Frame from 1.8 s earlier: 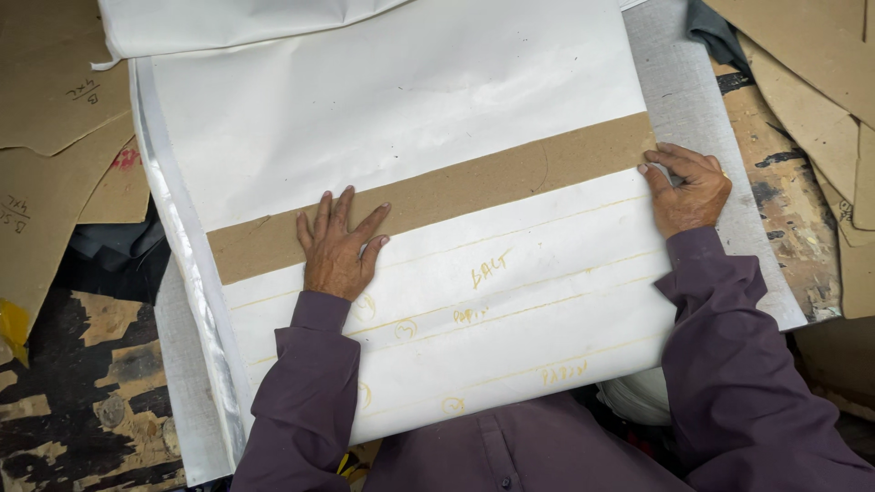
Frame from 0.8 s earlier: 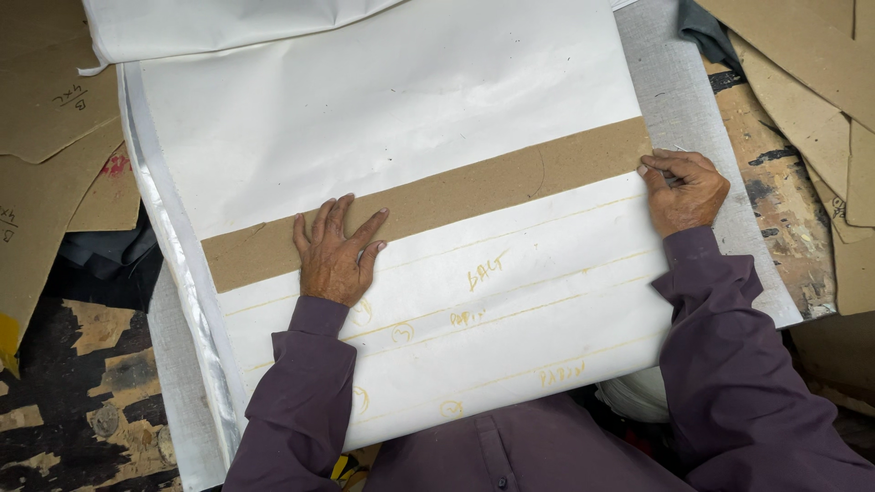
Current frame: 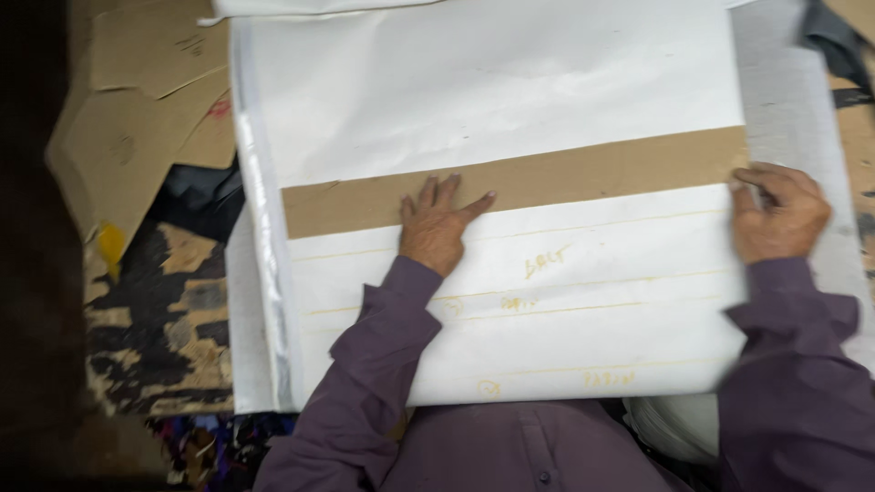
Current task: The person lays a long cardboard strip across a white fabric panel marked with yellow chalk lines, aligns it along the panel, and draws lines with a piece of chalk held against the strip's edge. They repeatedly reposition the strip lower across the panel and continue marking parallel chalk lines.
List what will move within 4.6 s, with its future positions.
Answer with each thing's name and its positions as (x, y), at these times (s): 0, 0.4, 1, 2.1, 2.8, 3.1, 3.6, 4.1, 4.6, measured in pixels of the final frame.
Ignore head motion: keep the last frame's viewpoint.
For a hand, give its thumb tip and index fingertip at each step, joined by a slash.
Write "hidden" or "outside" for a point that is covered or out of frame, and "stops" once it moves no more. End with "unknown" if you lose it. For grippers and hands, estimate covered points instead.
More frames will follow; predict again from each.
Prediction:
long brown cardboard strip: (514, 182) (521, 182) (471, 185) (581, 186) (551, 194) (522, 198) (483, 204) (489, 198) (490, 200)
small yellow chalk piece: (736, 179) (813, 203) (787, 195) hidden hidden (474, 225) (689, 197) (674, 219) (533, 231)
left hand: (442, 235)/(490, 195) (438, 230)/(484, 195) (423, 224)/(471, 196) (366, 209)/(429, 195) (381, 201)/(418, 197) (383, 199)/(405, 197) (325, 201)/(385, 198) (406, 253)/(386, 187) (416, 259)/(389, 189)
right hand: (744, 184)/(742, 176) (789, 204)/(791, 177) (790, 205)/(788, 186) (344, 256)/(331, 243) (376, 249)/(359, 244) (488, 231)/(478, 224) (700, 200)/(697, 196) (677, 228)/(672, 209) (538, 235)/(537, 225)

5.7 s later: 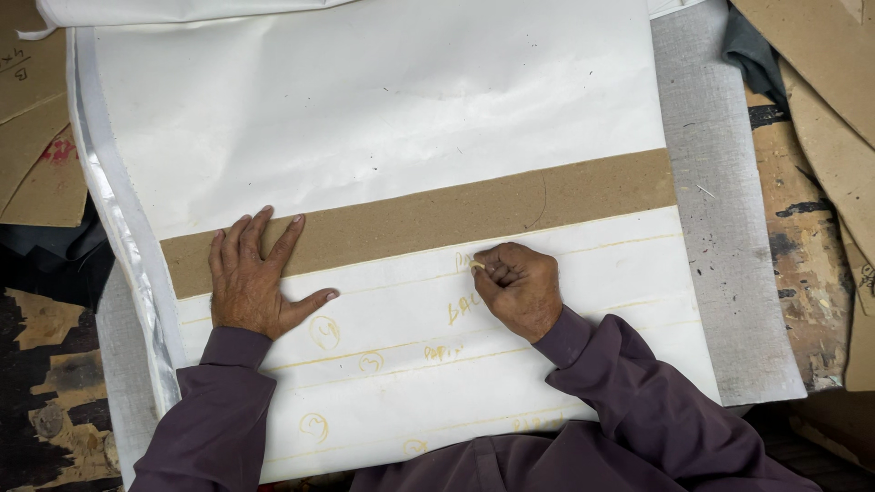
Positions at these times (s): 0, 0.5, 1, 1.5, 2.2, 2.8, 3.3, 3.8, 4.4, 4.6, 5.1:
long brown cardboard strip: (425, 221) (424, 221) (421, 221) (422, 221) (425, 219) (428, 221) (428, 221) (428, 221) (428, 221) (439, 268) (445, 256)
small yellow chalk piece: (477, 265) (480, 256) (488, 252) (498, 259) (577, 234) (696, 270) hidden hidden hidden hidden hidden
white fabric panel with chalk marks: (413, 201) (413, 201) (413, 201) (413, 201) (413, 201) (409, 197) (412, 194) (413, 214) (423, 249) (414, 254) (414, 254)
left hand: (338, 297)/(301, 221) (337, 296)/(300, 220) (337, 296)/(300, 220) (335, 297)/(298, 221) (331, 287)/(295, 219) (236, 336)/(154, 323) (228, 363)/(202, 366) (210, 385)/(206, 377) (231, 406)/(161, 383) (248, 353)/(207, 323) (253, 331)/(224, 308)
right hand: (477, 269)/(481, 262) (481, 264)/(484, 255) (487, 261)/(491, 254) (495, 260)/(499, 257) (585, 235)/(584, 227) (661, 258)/(693, 258) (685, 296)/(712, 309) (693, 323)/(709, 345) (708, 321)/(740, 325) (701, 247)/(723, 240) (665, 243)/(687, 232)

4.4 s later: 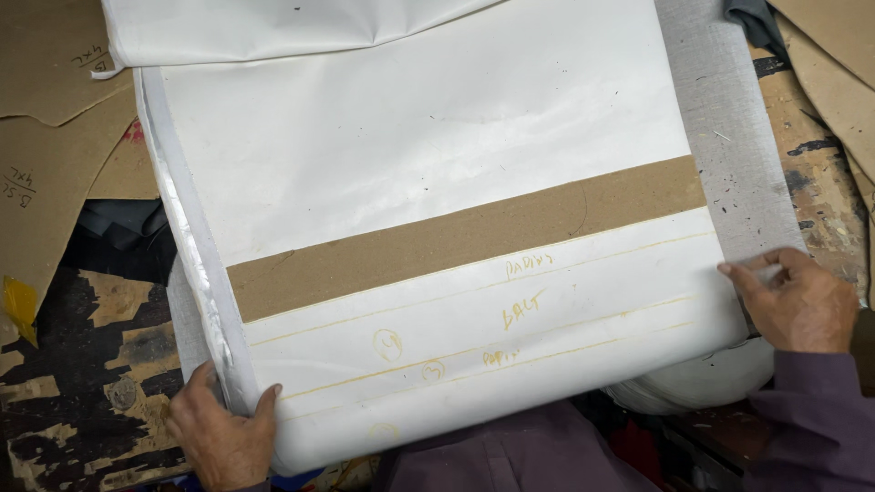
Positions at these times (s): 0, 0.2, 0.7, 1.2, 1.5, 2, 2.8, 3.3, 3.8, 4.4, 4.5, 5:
long brown cardboard strip: (477, 234) (476, 234) (470, 233) (473, 233) (477, 235) (478, 236) (499, 232) (504, 232) (504, 234) (503, 234) (504, 235) (511, 234)
small yellow chalk piece: hidden hidden hidden hidden hidden hidden (590, 154) (424, 296) (396, 298) (395, 307) (397, 295) (437, 222)
left hand: (281, 385)/(214, 365) (297, 330)/(257, 303) (297, 313)/(268, 292) (298, 313)/(265, 292) (299, 314)/(266, 291) (302, 315)/(267, 291) (315, 303)/(295, 280) (319, 303)/(306, 280) (323, 303)/(307, 280) (323, 304)/(307, 281) (323, 304)/(307, 281) (339, 300)/(315, 278)
right hand: (729, 271)/(760, 273) (716, 201)/(737, 193) (682, 200)/(702, 188) (682, 202)/(704, 198) (685, 207)/(705, 202) (687, 207)/(707, 202) (569, 164)/(579, 148) (430, 301)/(422, 288) (406, 306)/(399, 295) (402, 307)/(399, 303) (405, 301)/(404, 298) (437, 236)/(433, 222)

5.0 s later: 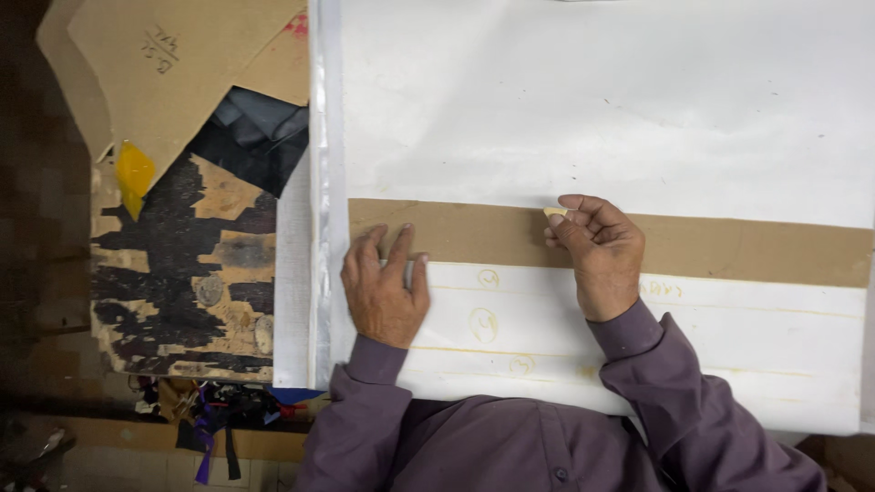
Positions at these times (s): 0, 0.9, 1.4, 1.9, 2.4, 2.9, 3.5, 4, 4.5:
long brown cardboard strip: (602, 241) (614, 245) (582, 242) (538, 239) (565, 237) (567, 239) (573, 219) (579, 159) (585, 160)
small yellow chalk piece: (555, 212) (355, 199) (588, 211) (791, 226) (837, 243) (828, 253) (850, 258) (872, 183) (488, 232)
left hand: (423, 258)/(405, 229) (451, 268)/(393, 230) (441, 262)/(376, 227) (415, 260)/(353, 230) (408, 260)/(347, 224) (355, 235)/(298, 202) (347, 202)/(326, 166) (356, 155)/(337, 129) (371, 162)/(324, 127)
right hand: (550, 226)/(550, 210) (371, 203)/(362, 198) (600, 214)/(595, 212) (806, 231)/(801, 221) (845, 251)/(852, 243) (827, 258)/(840, 254) (848, 264)/(860, 261) (866, 193)/outside (490, 243)/(493, 229)

